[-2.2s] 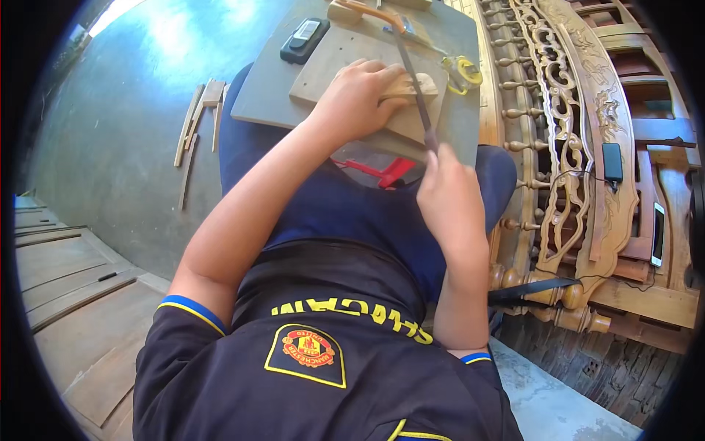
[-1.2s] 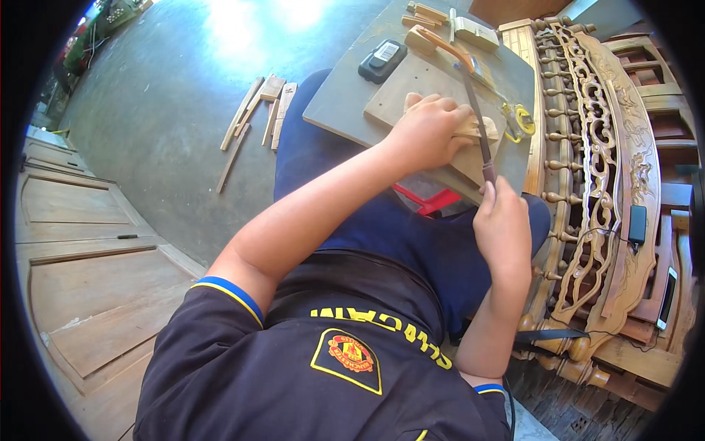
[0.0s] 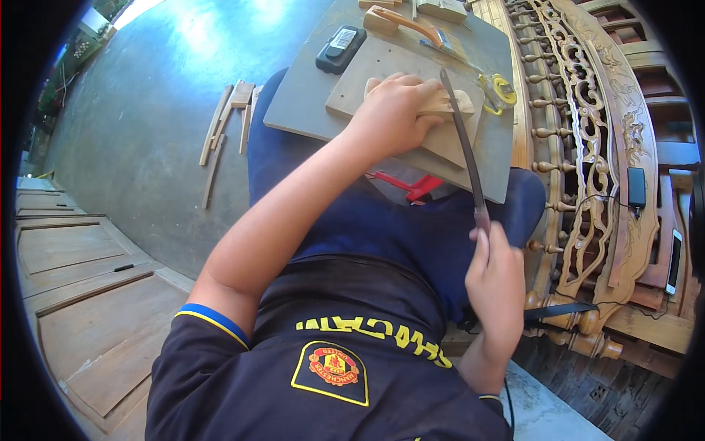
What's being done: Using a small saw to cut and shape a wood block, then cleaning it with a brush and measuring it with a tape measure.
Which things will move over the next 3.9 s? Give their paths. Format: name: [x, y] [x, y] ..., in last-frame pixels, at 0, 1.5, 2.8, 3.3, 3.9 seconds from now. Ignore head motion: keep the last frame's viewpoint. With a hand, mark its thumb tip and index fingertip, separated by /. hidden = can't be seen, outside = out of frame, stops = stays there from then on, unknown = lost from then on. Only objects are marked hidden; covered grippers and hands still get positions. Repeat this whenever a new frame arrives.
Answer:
long metal file with brown handle: [469, 160] [445, 124] [446, 123] [439, 114] [455, 109]
small pale shaped wood block: [434, 101] [422, 93] [424, 101] [420, 95] [442, 98]
left hand: [437, 120]/[437, 88] [423, 109]/[427, 77] [424, 116]/[426, 84] [420, 114]/[419, 83] [448, 114]/[435, 89]
right hand: [479, 236]/[477, 233] [446, 196]/[451, 198] [455, 200]/[460, 208] [450, 183]/[453, 190] [467, 180]/[466, 185]

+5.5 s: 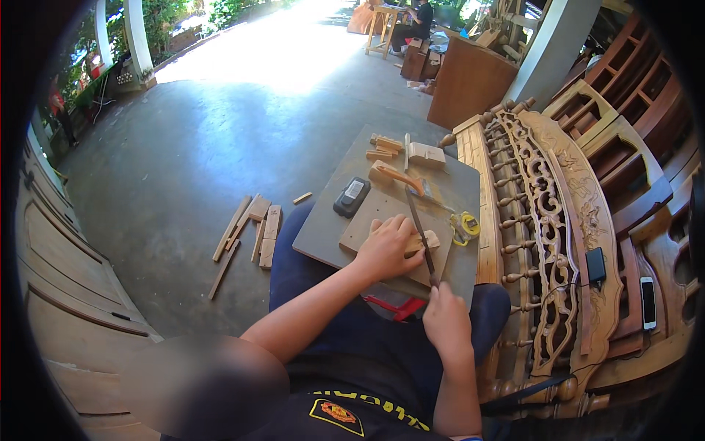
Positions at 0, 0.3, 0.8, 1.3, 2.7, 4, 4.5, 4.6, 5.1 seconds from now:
long metal file with brown handle: [423, 240] [432, 267] [437, 274] [436, 276] [424, 241] [433, 276] [439, 286] [435, 275] [432, 277]
right hand: [435, 295]/[437, 298] [444, 325]/[442, 329] [447, 332]/[446, 335] [444, 337]/[445, 338] [429, 293]/[433, 296] [442, 334]/[444, 338] [450, 348]/[452, 351] [449, 337]/[451, 338] [444, 344]/[443, 341]

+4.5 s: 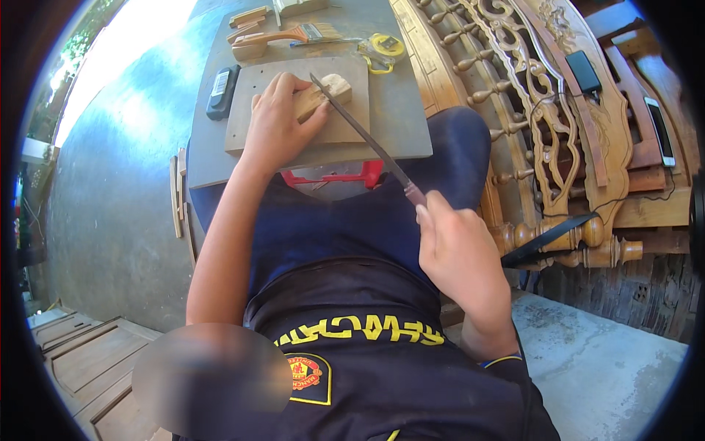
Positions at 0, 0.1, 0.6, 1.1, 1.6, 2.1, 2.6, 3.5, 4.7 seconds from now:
long metal file with brown handle: [368, 138] [355, 126] [355, 129] [349, 124] [332, 102] [323, 87] [326, 87] [337, 105] [336, 101]
right hand: [420, 214]/[426, 217] [412, 200]/[417, 200] [411, 211]/[411, 206] [395, 194]/[399, 193] [368, 153]/[377, 154] [363, 138]/[370, 140] [363, 132]/[372, 133] [380, 162]/[385, 163] [371, 154]/[379, 152]

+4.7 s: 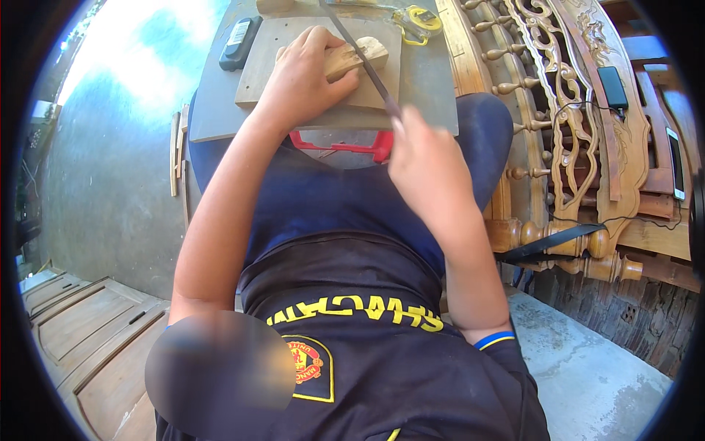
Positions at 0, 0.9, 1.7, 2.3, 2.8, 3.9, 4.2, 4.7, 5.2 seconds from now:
long metal file with brown handle: [366, 64] [406, 130] [390, 124] [386, 112] [417, 105] [361, 105] [332, 72] [364, 100] [343, 71]
small pale shaped wood block: [343, 61] [334, 60] [318, 49] [316, 51] [298, 32] [305, 72] [309, 71] [310, 68] [309, 64]
left hand: [351, 72]/[334, 44] [346, 73]/[338, 44] [323, 69]/[323, 52] [332, 59]/[311, 38] [290, 53]/[303, 27] [315, 85]/[300, 54] [319, 87]/[305, 53] [324, 79]/[305, 48] [322, 76]/[305, 49]
right hand: [395, 125]/[402, 125] [454, 223]/[462, 230] [443, 219]/[449, 222] [438, 207]/[440, 211] [449, 202]/[445, 198] [405, 189]/[413, 168] [373, 148]/[384, 144] [409, 182]/[417, 184] [383, 141]/[387, 138]

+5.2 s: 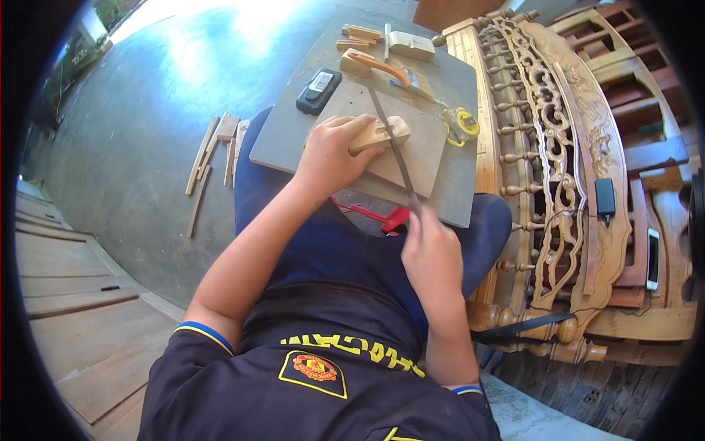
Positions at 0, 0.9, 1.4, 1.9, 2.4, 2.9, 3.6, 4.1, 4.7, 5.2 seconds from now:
long metal file with brown handle: [397, 151] [430, 193] [433, 190] [388, 135] [395, 134] [391, 132] [397, 149] [396, 139] [400, 148] [394, 136]
small pale shaped wood block: [371, 135] [386, 139] [380, 132] stops
left hand: [378, 149]/[372, 120] [392, 157]/[387, 126] [388, 148]/[381, 120] [379, 150]/[371, 122] [381, 147]/[376, 118] stops
right hand: [412, 217]/[414, 216] [460, 266]/[458, 261] [464, 254]/[463, 251] [402, 181]/[403, 172] [413, 189]/[412, 177] [412, 186]/[409, 176] [420, 214]/[421, 213] [414, 190]/[415, 194] [426, 208]/[427, 212] [413, 187]/[415, 190]

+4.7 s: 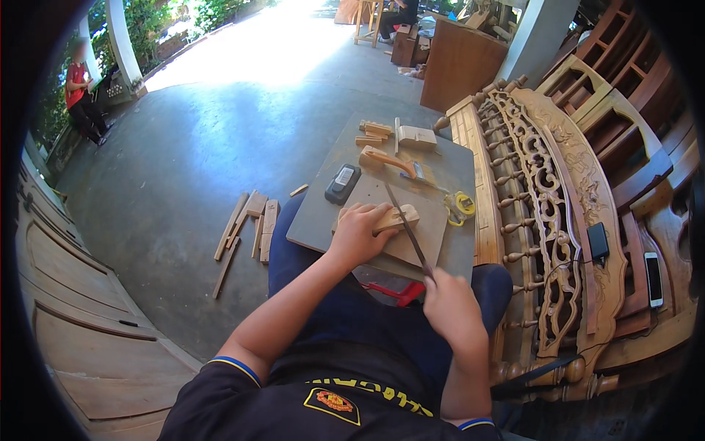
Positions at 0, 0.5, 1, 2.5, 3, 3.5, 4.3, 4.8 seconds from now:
long metal file with brown handle: [410, 232] [405, 221] [406, 218] [416, 230] [414, 222] [418, 233] [426, 239] [421, 219]
small pale shaped wood block: [389, 220] [391, 221] [391, 221] [400, 221] [398, 222] [400, 225] [404, 223] [410, 223]
left hand: [393, 232]/[390, 206] [396, 234]/[391, 208] [396, 232]/[393, 206] [400, 234]/[399, 208] [401, 234]/[400, 207] [403, 237]/[404, 210] [408, 235]/[404, 209] [412, 237]/[408, 212]
right hand: [432, 280]/[434, 283] [421, 263]/[424, 266] [419, 255]/[421, 259] [429, 270]/[432, 276] [428, 271]/[430, 275] [427, 274]/[430, 278] [440, 294]/[441, 293] [438, 267]/[438, 262]

